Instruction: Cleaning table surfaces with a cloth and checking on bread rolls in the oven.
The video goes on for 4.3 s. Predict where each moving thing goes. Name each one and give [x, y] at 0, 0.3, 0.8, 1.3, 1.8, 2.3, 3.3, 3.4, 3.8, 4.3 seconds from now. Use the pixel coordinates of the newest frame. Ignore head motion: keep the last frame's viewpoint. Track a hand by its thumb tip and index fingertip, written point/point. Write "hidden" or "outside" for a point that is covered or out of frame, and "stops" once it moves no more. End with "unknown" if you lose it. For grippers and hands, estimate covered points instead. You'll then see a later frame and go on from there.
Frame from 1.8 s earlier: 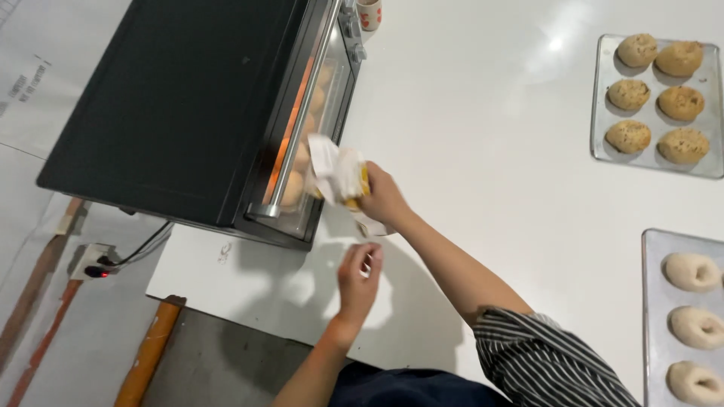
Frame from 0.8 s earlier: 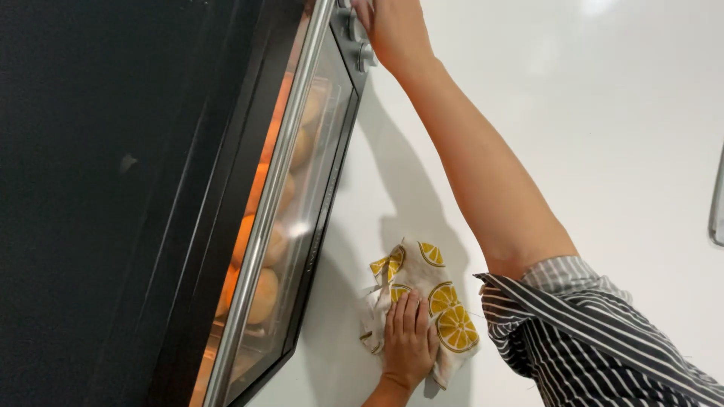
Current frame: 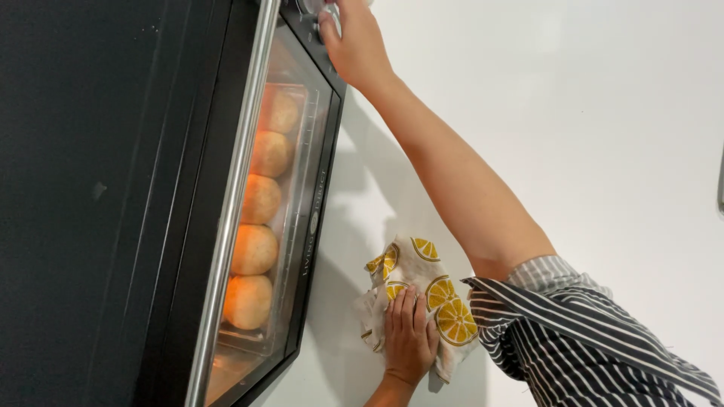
white lemon-print cloth: [419, 305] [417, 303] [418, 303] [414, 302] [416, 302] [419, 298] [420, 308] [435, 329] [462, 400] [462, 400]
glass oven door with steel handle: [275, 215] [275, 215] [275, 215] [275, 215] [275, 215] [275, 215] [275, 215] [275, 215] [275, 215] [276, 193]
silver oven knob: [330, 20] [329, 25] [326, 26] [329, 23] [331, 23] hidden hidden hidden [329, 100] [329, 100]
left hand: [430, 322]/[420, 294] [429, 322]/[418, 294] [429, 321]/[418, 293] [430, 321]/[420, 293] [430, 322]/[420, 293] [430, 319]/[419, 292] [430, 309]/[427, 290] [435, 323]/[433, 306] outside outside
right hand: [322, 13]/outside [328, 17]/[323, 4] [343, 18]/outside [316, 9]/outside [317, 12]/outside unknown

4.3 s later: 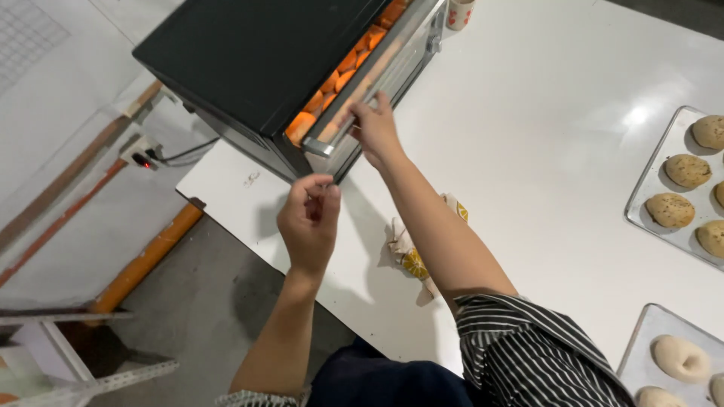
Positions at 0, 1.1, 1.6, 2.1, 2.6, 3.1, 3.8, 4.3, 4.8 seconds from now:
white lemon-print cloth: [416, 251] [416, 251] [416, 251] [416, 251] [447, 234] [466, 317] hidden hidden hidden
glass oven door with steel handle: [371, 81] [437, 149] [442, 113] [362, 90] [347, 107] stops
left hand: [335, 186]/[329, 179] [378, 115]/[347, 97] [432, 168]/[431, 144] [401, 231]/[393, 228] [451, 269]/[462, 231] [482, 334]/[482, 311] outside outside outside
right hand: [355, 104]/[365, 85] [460, 192]/[455, 184] [443, 158]/[439, 146] [345, 94]/[347, 99] [480, 342]/[476, 331] outside outside outside outside

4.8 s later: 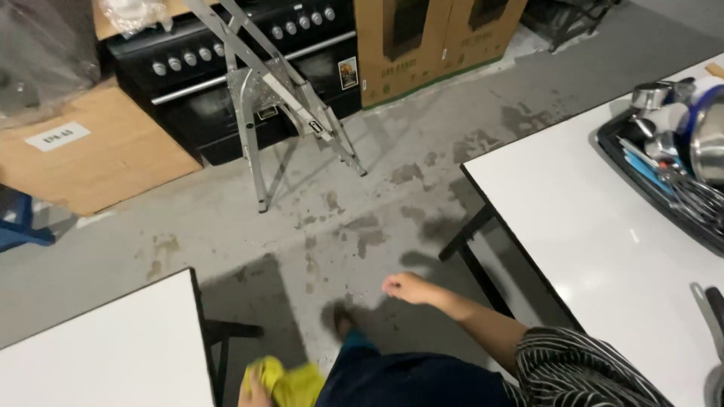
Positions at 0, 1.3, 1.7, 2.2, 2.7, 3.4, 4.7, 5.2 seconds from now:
lime green cloth: [285, 384] [467, 91] [500, 154] [472, 315] outside outside hidden hidden
right hand: [388, 292]/[384, 291] [488, 104]/[489, 104] [506, 170]/[510, 169] [449, 350]/[459, 353] outside outside unknown

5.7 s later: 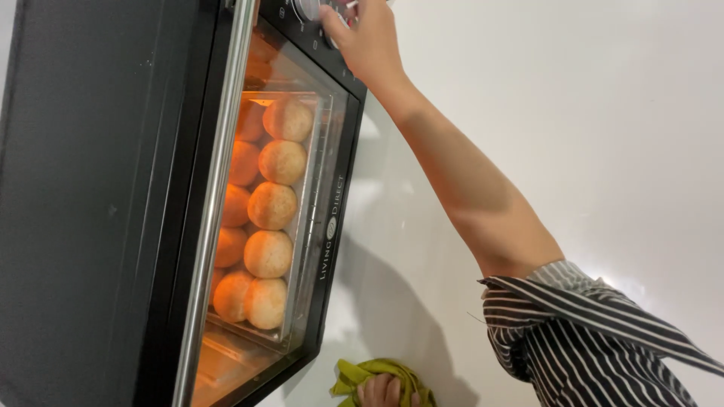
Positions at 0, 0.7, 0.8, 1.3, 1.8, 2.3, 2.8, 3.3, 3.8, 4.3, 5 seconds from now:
lime green cloth: [381, 382] [376, 381] [376, 378] outside outside hidden hidden hidden hidden hidden hidden
left hand: [417, 391]/[398, 380] [412, 366]/[397, 355] [416, 362]/[399, 356] outside outside unknown
right hand: [322, 10]/[337, 2] outside/[441, 402] outside outside outside unknown

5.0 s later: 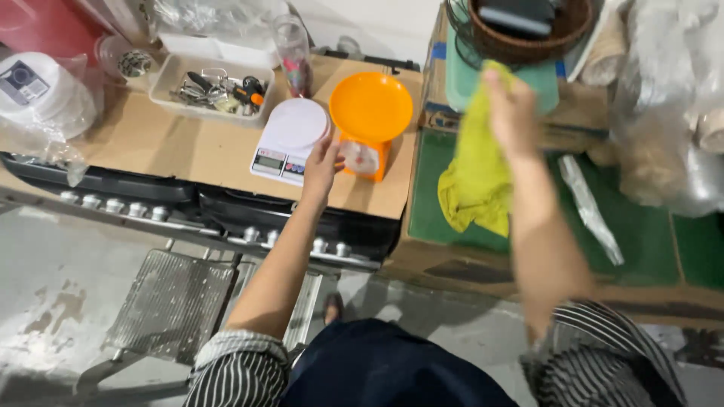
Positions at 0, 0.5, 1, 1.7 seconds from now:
lime green cloth: [480, 158] [429, 152] [417, 156] [441, 147]
orange kitchen scale bowl: [371, 106] [362, 107] [357, 112] [383, 65]
left hand: [337, 143]/[336, 137] [349, 126]/[350, 112] [334, 125]/[347, 122] [350, 80]/[368, 81]
right hand: [491, 74]/[489, 95] [366, 111]/[374, 90] [392, 141]/[375, 139] [451, 99]/[455, 87]

